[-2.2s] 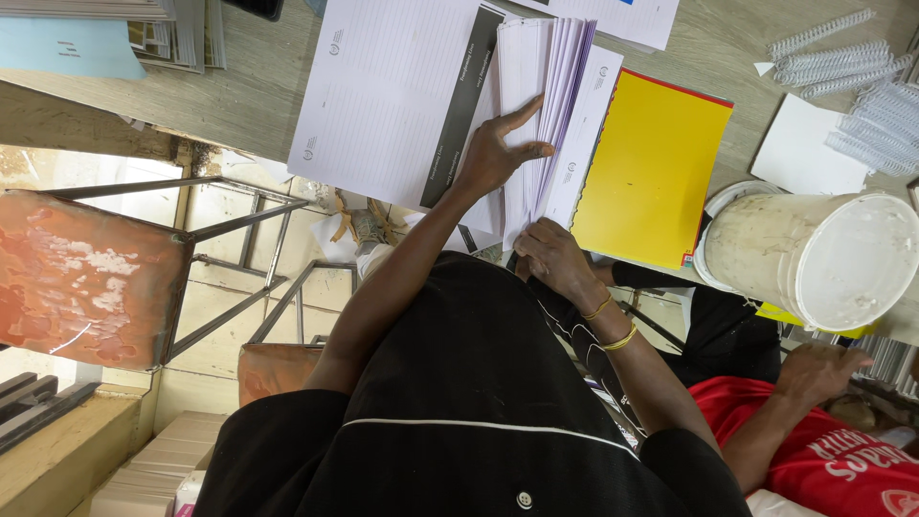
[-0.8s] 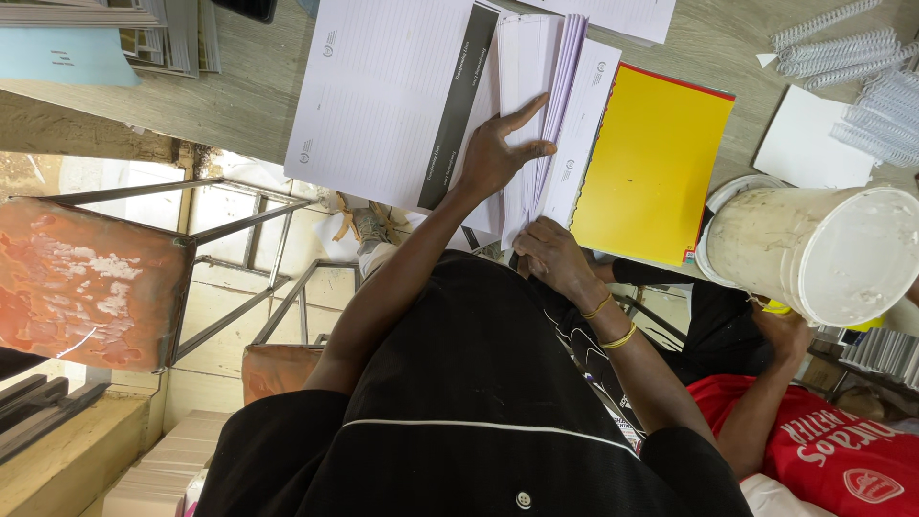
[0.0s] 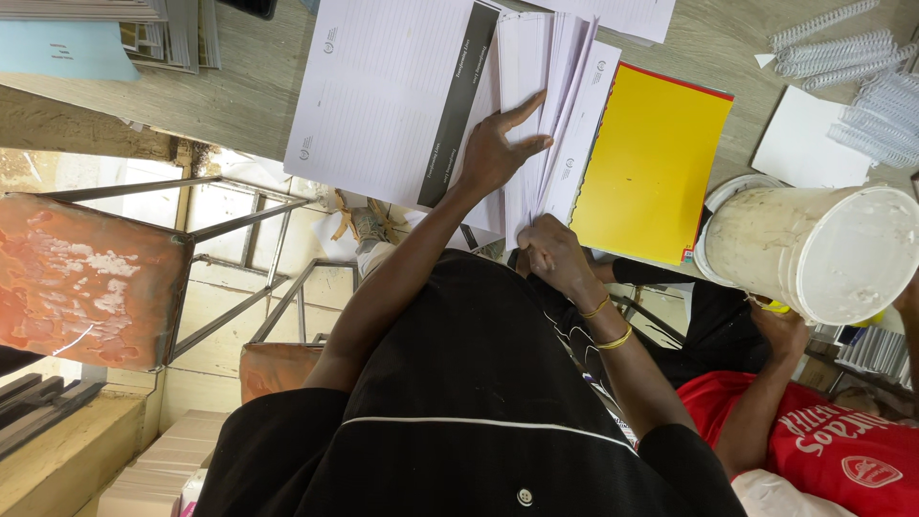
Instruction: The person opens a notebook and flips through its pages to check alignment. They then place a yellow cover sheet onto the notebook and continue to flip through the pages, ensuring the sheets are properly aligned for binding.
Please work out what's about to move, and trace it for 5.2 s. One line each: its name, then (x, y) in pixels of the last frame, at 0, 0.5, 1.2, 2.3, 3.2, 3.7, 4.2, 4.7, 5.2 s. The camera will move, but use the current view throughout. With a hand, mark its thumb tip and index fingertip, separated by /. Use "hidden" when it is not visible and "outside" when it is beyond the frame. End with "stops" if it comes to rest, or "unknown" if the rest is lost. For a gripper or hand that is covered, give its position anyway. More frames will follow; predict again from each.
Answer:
left hand: (552, 141)/(543, 94) (538, 133)/(535, 82) (525, 127)/(536, 81) (557, 138)/(544, 86) (546, 138)/(535, 88) (547, 135)/(554, 98) (555, 145)/(541, 86) (549, 142)/(537, 88) (548, 141)/(536, 79)
right hand: (538, 240)/(526, 248) (561, 228)/(567, 252) (511, 225)/(520, 239) (523, 243)/(522, 245) stops

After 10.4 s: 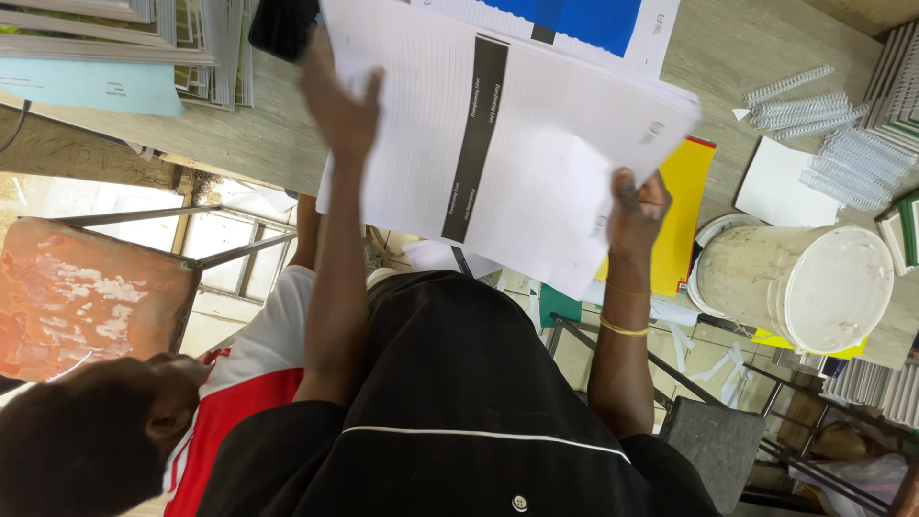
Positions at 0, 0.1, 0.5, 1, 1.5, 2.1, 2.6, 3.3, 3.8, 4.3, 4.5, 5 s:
sheaf of lined sheets with black stripe: (488, 141) (499, 141) (539, 86) (534, 116) (541, 90) (551, 98) (544, 103) (540, 102) (543, 112) (543, 109) (539, 118) (549, 56)
left hand: (387, 70)/(325, 35) (352, 48)/(291, 14) (351, 58)/(329, 96) (378, 75)/(372, 32) (410, 109)/(411, 99) (354, 45)/(368, 46) (381, 48)/(376, 45) (383, 41)/(367, 57) (392, 65)/(378, 44) (383, 60)/(367, 64) (389, 84)/(384, 81) (415, 29)/(398, 57)
right hand: (623, 170)/(621, 163) (646, 173)/(647, 167) (689, 183)/(701, 151) (701, 195)/(731, 151) (633, 213)/(641, 192) (735, 183)/(735, 152) (714, 166)/(736, 128) (713, 169)/(709, 157) (691, 190)/(702, 153) (699, 175)/(724, 140) (649, 182)/(669, 155) (647, 129)/(637, 144)

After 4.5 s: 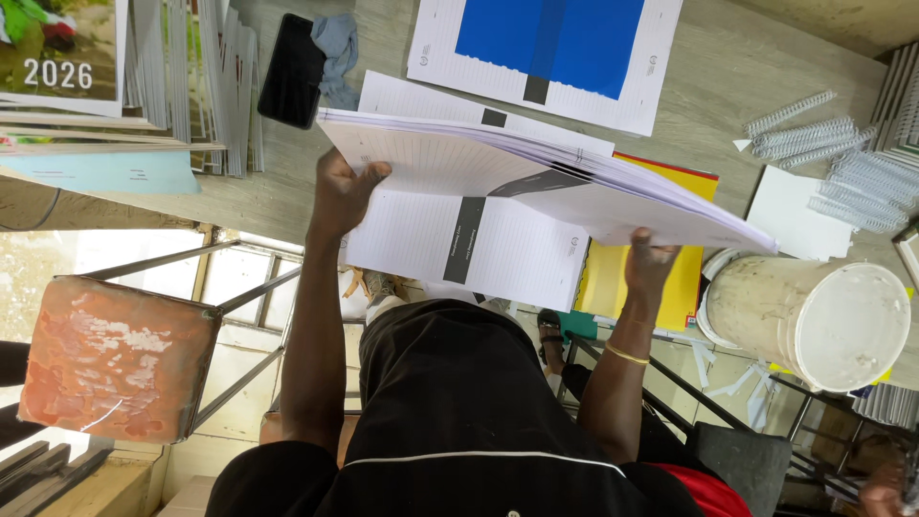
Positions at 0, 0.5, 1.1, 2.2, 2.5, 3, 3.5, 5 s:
sheaf of lined sheets with black stripe: (537, 175) (544, 112) (558, 8) (553, 37) (548, 41) (552, 38) (555, 32) (549, 52)
left hand: (389, 156)/(386, 149) (413, 102)/(398, 127) outside (495, 94)/(520, 63) (497, 95)/(513, 76) (500, 92)/(513, 93) (496, 97)/(515, 89) (450, 42)/(404, 26)
right hand: (650, 231)/(669, 200) (647, 173)/(639, 185) (656, 46)/(654, 57) (571, 120)/(580, 93) (563, 115)/(575, 89) (561, 103)/(573, 98) (553, 92)/(561, 87) (647, 98)/(676, 120)

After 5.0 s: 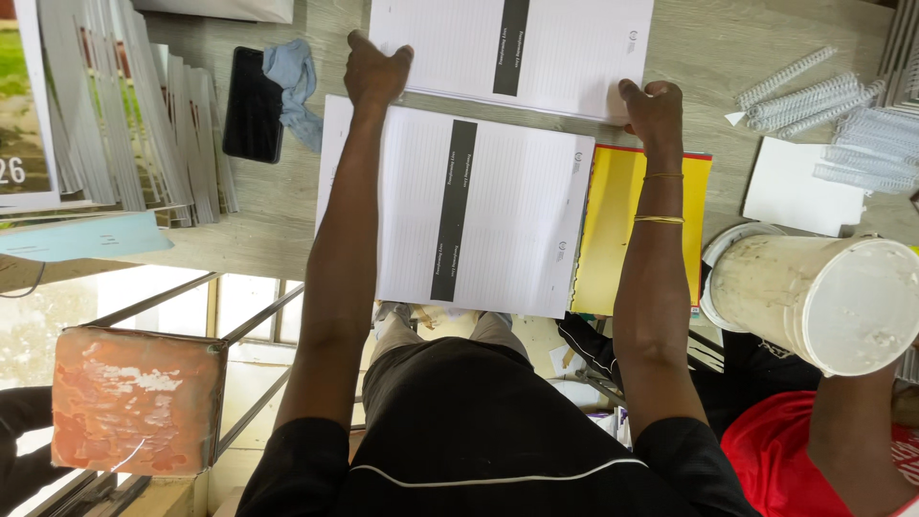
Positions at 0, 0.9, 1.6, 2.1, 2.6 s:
sheaf of lined sheets with black stripe: (511, 46) (529, 23) (515, 14) (508, 20) outside
left hand: (406, 49)/(357, 38) outside outside unknown
right hand: (623, 81)/(655, 103) (599, 94)/(556, 82) (629, 0)/(637, 4) outside (675, 9)/(709, 14)

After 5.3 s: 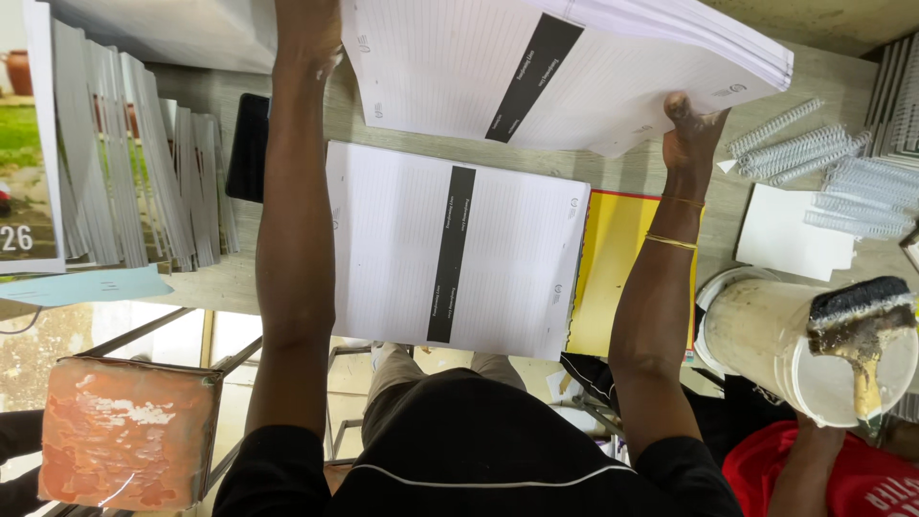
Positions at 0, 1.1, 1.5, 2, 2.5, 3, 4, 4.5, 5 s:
sheaf of lined sheets with black stripe: (538, 75) (544, 67) (544, 62) (539, 70) (543, 50) (500, 74) (501, 72) (503, 91) (502, 110)
right hand: (672, 91)/(746, 76) (686, 90)/(737, 67) (672, 93)/(683, 77) (674, 99)/(730, 52) (650, 89)/(693, 57) (605, 71)/(636, 100) (601, 46)/(640, 75) (654, 87)/(636, 100) (615, 147)/(612, 156)

